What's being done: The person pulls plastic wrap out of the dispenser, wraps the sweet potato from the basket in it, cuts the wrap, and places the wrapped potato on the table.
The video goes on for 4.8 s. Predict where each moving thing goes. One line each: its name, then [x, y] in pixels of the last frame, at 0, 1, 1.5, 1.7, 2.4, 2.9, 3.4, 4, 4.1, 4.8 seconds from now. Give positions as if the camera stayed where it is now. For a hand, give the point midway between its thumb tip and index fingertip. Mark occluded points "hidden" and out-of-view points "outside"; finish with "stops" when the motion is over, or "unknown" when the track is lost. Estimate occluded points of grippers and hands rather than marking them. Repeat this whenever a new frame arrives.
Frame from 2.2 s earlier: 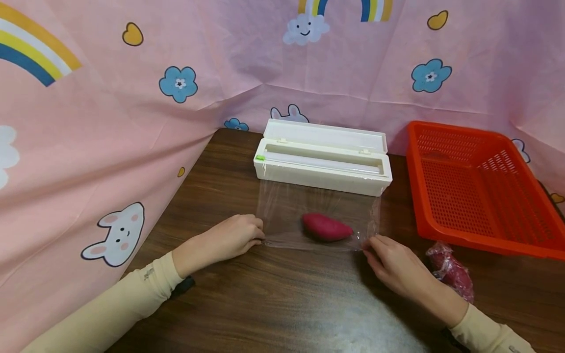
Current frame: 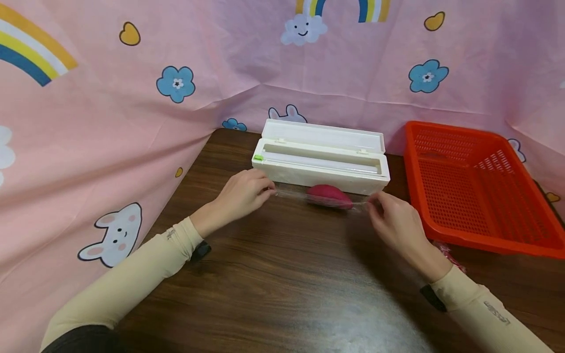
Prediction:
sheet of clear plastic wrap: [320, 197] [320, 193] [319, 193] [320, 193] [310, 191] [307, 190] [320, 195] stops
left hand: [265, 191] [266, 179] [263, 182] [264, 181] [263, 182] [264, 184] [305, 195] [309, 196] [308, 197] [301, 195]
right hand: [360, 204] [360, 190] [353, 195] [353, 197] [319, 196] [317, 193] [319, 198] [318, 198] [318, 198] [326, 199]

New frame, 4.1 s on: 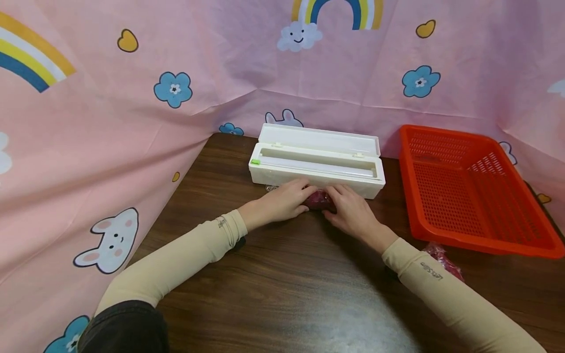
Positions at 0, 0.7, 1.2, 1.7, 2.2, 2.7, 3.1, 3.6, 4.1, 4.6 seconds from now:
green slide cutter: [255, 162] [255, 162] [255, 162] [255, 162] [256, 161] [257, 162] [261, 162] [268, 164] [271, 165] [278, 165]
left hand: [305, 200] [298, 198] [293, 195] [267, 166] [246, 158] [247, 161] [251, 163] [259, 165] [264, 166] [270, 167]
right hand: [315, 201] [323, 202] [346, 186] [360, 178] stops

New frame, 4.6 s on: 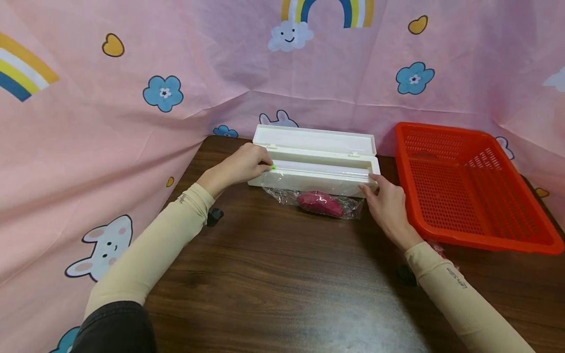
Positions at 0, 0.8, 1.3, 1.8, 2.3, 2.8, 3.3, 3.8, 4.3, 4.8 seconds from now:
green slide cutter: [273, 167] [279, 167] [314, 171] [323, 173] [344, 174] [351, 175] [366, 177] [370, 177] stops
left hand: [264, 169] [270, 169] [304, 173] [310, 176] [328, 176] [333, 174] [347, 175] [361, 177] [357, 178] [300, 168]
right hand: [355, 179] [356, 179] [357, 179] [355, 180] [357, 179] [359, 181] [361, 179] [364, 179] [361, 179] [351, 193]

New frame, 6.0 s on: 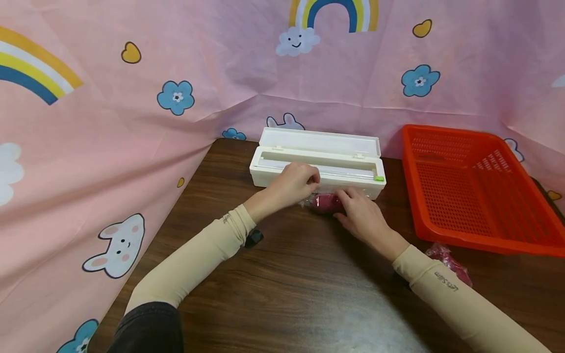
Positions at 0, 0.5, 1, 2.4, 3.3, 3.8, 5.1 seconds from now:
purple sweet potato: [328, 203] [331, 211] [329, 210] [329, 214] [331, 220] [328, 217] [322, 215]
sheet of clear plastic wrap: [322, 201] [331, 214] [331, 212] [334, 213] [339, 218] [335, 217] [326, 216]
left hand: [310, 186] [324, 203] [321, 194] [312, 215] stops
right hand: [326, 203] [322, 213] [321, 211] [326, 215] [337, 218] [327, 219] [320, 221]

